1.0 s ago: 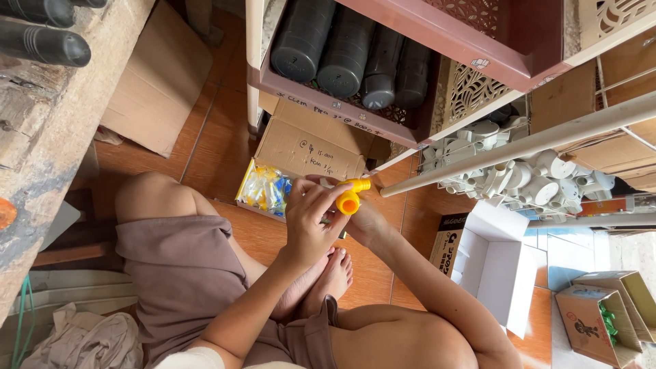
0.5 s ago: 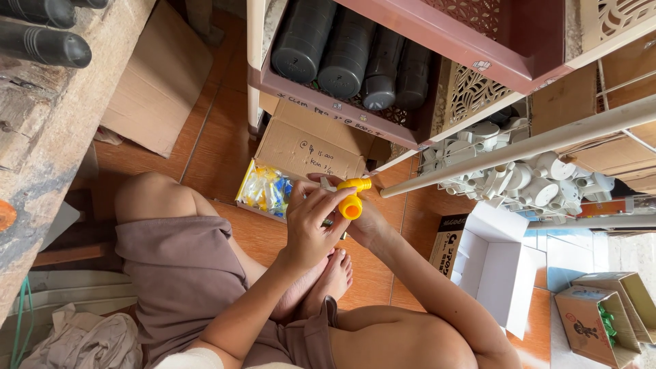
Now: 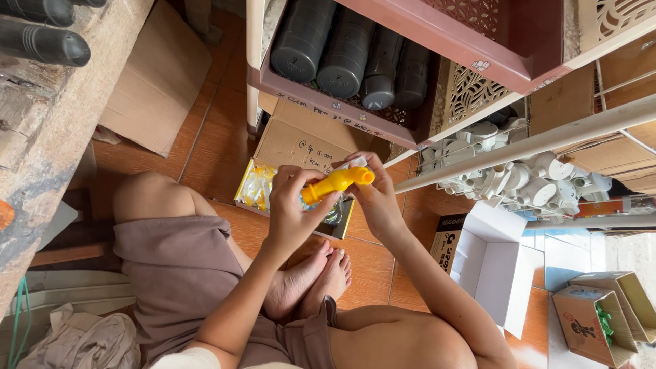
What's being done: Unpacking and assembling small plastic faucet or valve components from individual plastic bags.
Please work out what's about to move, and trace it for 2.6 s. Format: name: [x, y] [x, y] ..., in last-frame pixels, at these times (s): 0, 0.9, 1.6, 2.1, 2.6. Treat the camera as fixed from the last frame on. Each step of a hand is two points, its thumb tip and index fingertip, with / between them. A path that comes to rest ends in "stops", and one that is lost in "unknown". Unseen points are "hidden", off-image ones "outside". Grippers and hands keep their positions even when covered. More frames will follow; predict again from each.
yellow plastic faucet with white handle: [339, 180] [329, 172] [315, 186] [305, 173] [304, 172]
left hand: [337, 193]/[328, 179] [333, 188]/[328, 183] [296, 165]/[324, 189] [294, 171]/[310, 164] [308, 182]/[299, 168]
right hand: [352, 165]/[346, 155] [345, 172]/[335, 164] [304, 207]/[317, 171] [315, 195]/[327, 150] [327, 195]/[318, 178]

